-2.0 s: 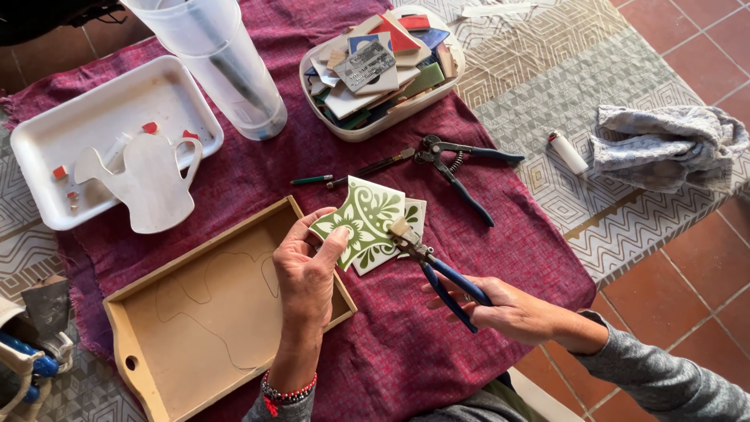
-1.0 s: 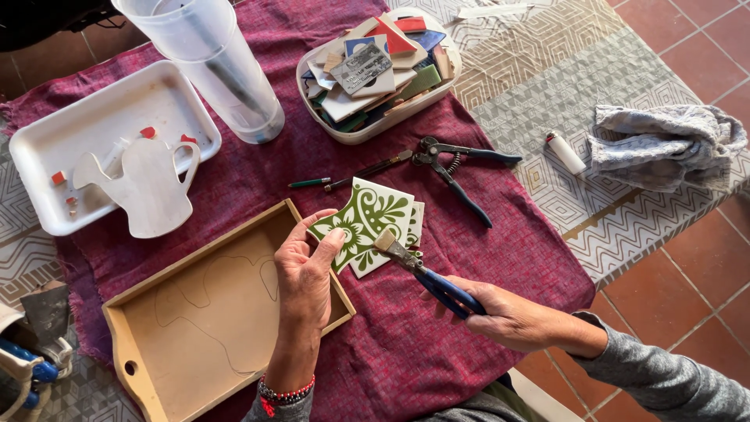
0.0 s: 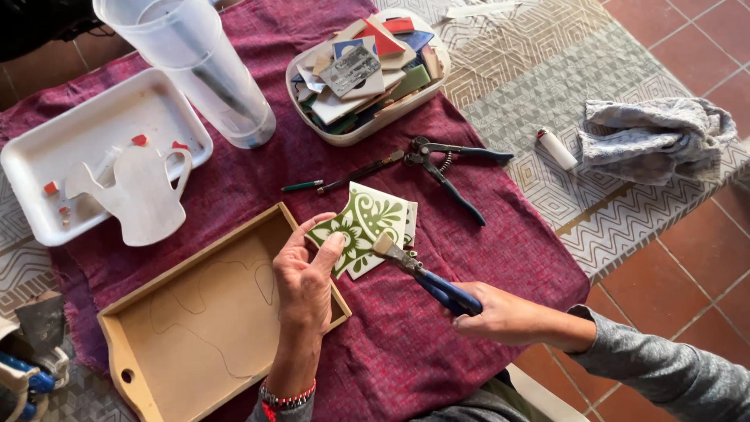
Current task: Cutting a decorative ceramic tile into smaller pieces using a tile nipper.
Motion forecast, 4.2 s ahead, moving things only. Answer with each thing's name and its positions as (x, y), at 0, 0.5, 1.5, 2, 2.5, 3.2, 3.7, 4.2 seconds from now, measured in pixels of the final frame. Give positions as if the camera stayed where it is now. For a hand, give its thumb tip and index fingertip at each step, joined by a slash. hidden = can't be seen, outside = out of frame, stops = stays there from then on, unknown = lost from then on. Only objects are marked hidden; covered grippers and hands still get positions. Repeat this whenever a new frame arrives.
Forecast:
blue-handled tile pliers: (422, 275) (419, 266) (427, 215) (400, 207) (439, 281) stops
green flower-pattern tile piece: (342, 236) (337, 230) (306, 218) (337, 228) (355, 234) hidden hidden (366, 251)
green and white scroll-pattern tile piece: (381, 213) (383, 213) (386, 259) stops
black spring-loaded tile cutter pliers: (442, 163) (442, 163) (442, 163) (442, 163) (428, 163) (206, 210) (241, 242) (241, 242)
stack of translucent plastic cups: (205, 69) (205, 69) (205, 69) (205, 69) (205, 69) (205, 69) (204, 58) (229, 80)
left hand: (340, 237)/(331, 218) (332, 233)/(322, 216) (282, 223)/(282, 210) (333, 241)/(323, 209) (352, 259)/(339, 216) (360, 256)/(352, 226) (357, 268)/(347, 232) (164, 104)/(166, 64)
right hand: (458, 323)/(453, 320) (465, 312)/(432, 298) (434, 254)/(429, 210) (417, 235)/(408, 204) (435, 199)/(445, 147) (252, 212)/(228, 176) (215, 170)/(185, 162) (234, 105)/(232, 81)

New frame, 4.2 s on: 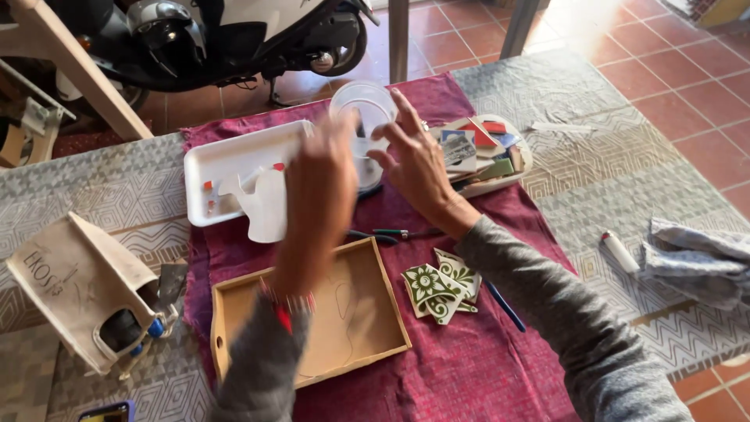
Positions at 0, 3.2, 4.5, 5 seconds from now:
tile nipper with navy and yellow handles: hidden (362, 77) (528, 156) (557, 169)
left hand: (342, 139)/(354, 117) outside (473, 226)/(462, 203) (434, 288)/(430, 250)
right hand: (371, 150)/(378, 134) (343, 150)/(394, 90) (484, 199)/(452, 197) (504, 213)/(503, 209)

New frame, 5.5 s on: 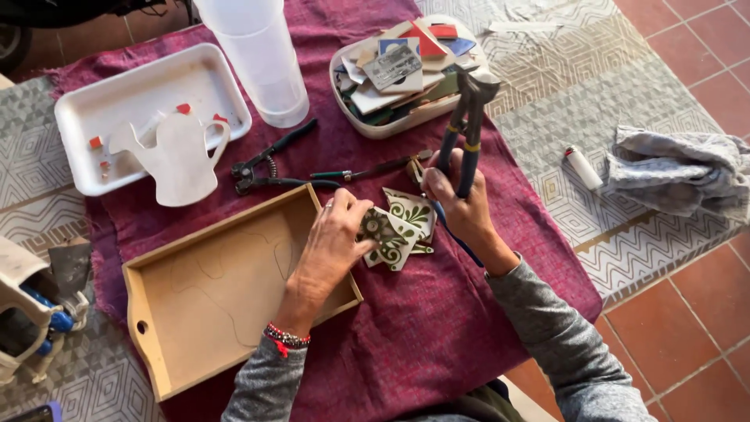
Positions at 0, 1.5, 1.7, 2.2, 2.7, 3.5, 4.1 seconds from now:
green flower-pattern tile piece: (374, 226) (312, 184) (317, 182) (293, 174) (299, 183) (287, 192) (286, 182)
tile nipper with navy and yellow handles: (468, 127) (439, 152) (446, 145) (444, 162) (387, 183) (388, 184) (382, 194)
left hand: (376, 246)/(372, 208) (300, 177)/(284, 150) (331, 196)/(279, 145) (296, 183)/(282, 169) (326, 190)/(298, 156) (307, 189)/(292, 165) (324, 193)/(288, 173)
right hand: (431, 170)/(428, 168) (420, 199)/(413, 191) (423, 193)/(417, 188) (426, 191)/(425, 179) (414, 212)/(408, 183) (408, 212)/(409, 177) (404, 217)/(404, 182)

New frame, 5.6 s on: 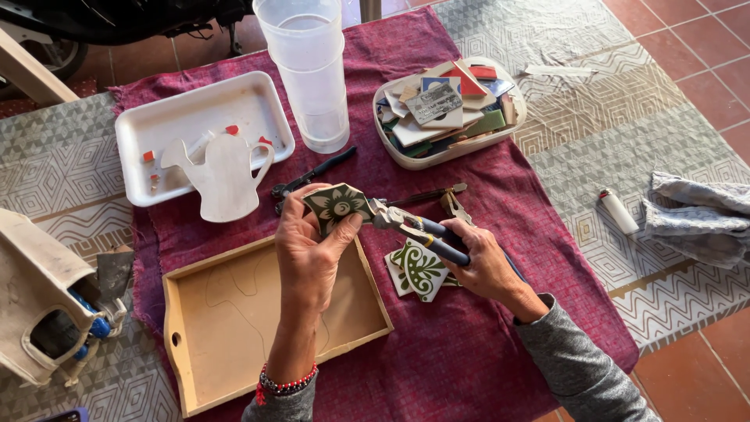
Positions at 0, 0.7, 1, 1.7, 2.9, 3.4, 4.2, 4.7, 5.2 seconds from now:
tile nipper with navy and yellow handles: (412, 226) (414, 223) (414, 223) (424, 205) (424, 212) (412, 230) stops
left hand: (365, 216)/(335, 189) (373, 215)/(351, 203) (371, 215)/(349, 204) (373, 214)/(353, 204) (346, 211)/(310, 198) (357, 213)/(327, 192) stops
right hand: (440, 255)/(436, 232) (441, 254)/(437, 234) (440, 255)/(437, 233) (453, 242)/(456, 219) (442, 250)/(440, 223) (446, 261)/(438, 222) (444, 264)/(435, 232) (446, 267)/(438, 240) (449, 264)/(444, 241)

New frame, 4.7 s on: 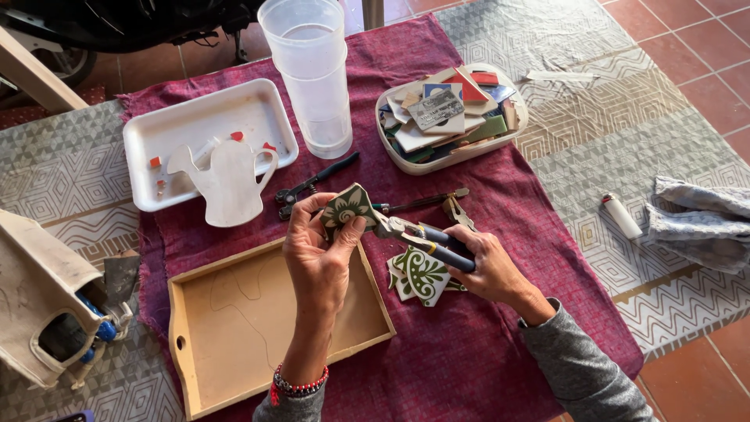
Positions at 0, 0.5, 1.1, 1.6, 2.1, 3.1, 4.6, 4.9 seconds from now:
green flower-pattern tile piece: (348, 212) (344, 211) (356, 204) (425, 249) (426, 242) (425, 242) (435, 236) (440, 232)
tile nipper with navy and yellow handles: (416, 236) (415, 231) (431, 216) (496, 190) (499, 175) (493, 175) (506, 174) (512, 171)
white watering-can cutout: (230, 184) (230, 184) (230, 184) (230, 184) (230, 184) (230, 184) (229, 178) (212, 221)
left hand: (366, 220)/(337, 197) (363, 218)/(334, 196) (361, 212)/(341, 186) (402, 264)/(401, 233) (341, 300)/(345, 298) (334, 296)/(336, 293) (260, 201)/(213, 184) (208, 265)/(191, 210)
right hand: (449, 269)/(440, 243) (451, 266)/(447, 243) (447, 253)/(443, 234) (445, 250)/(452, 238) (448, 243)/(457, 227) (445, 243)/(455, 227) (457, 240)/(464, 225) (461, 238)/(468, 223)

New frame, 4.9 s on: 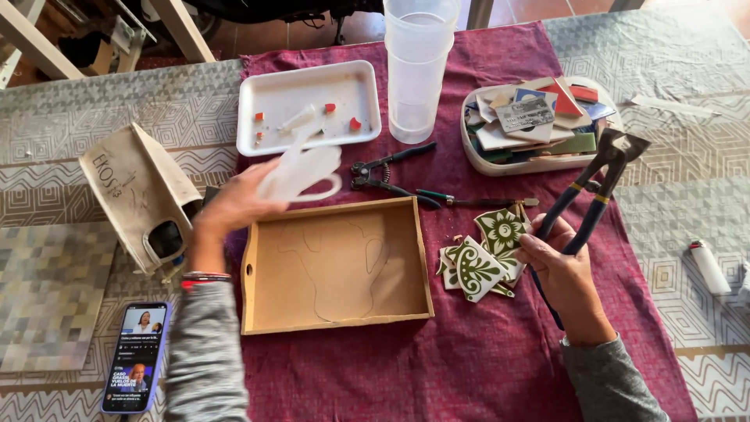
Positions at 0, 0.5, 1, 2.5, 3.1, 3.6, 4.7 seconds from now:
green flower-pattern tile piece: (503, 230) (508, 224) (503, 226) (562, 206) (498, 252) (476, 277) (515, 295)
tile nipper with navy and yellow handles: (595, 182) (605, 178) (596, 180) (680, 175) (590, 186) (522, 219) (569, 231)
white watering-can cutout: (299, 173) (266, 204) stops
white foam tray: (308, 107) (308, 107) (308, 107) (455, 305) (414, 292) (395, 362) (395, 362)
wooden tray with handles: (336, 265) (336, 265) (336, 265) (336, 265) (336, 265) (336, 265) (278, 205)
left hand: (286, 213)/(281, 163) (227, 235)/(250, 200) (273, 160)/(275, 155) (467, 374)/(458, 376) (433, 350)/(429, 349) (341, 386)/(329, 396) (284, 253)/(277, 254)
right hand: (524, 240)/(534, 227) (533, 237)/(540, 222) (523, 237)/(534, 225) (585, 221)/(599, 208) (523, 259)/(526, 239) (497, 285)/(502, 270) (543, 305)/(544, 293)

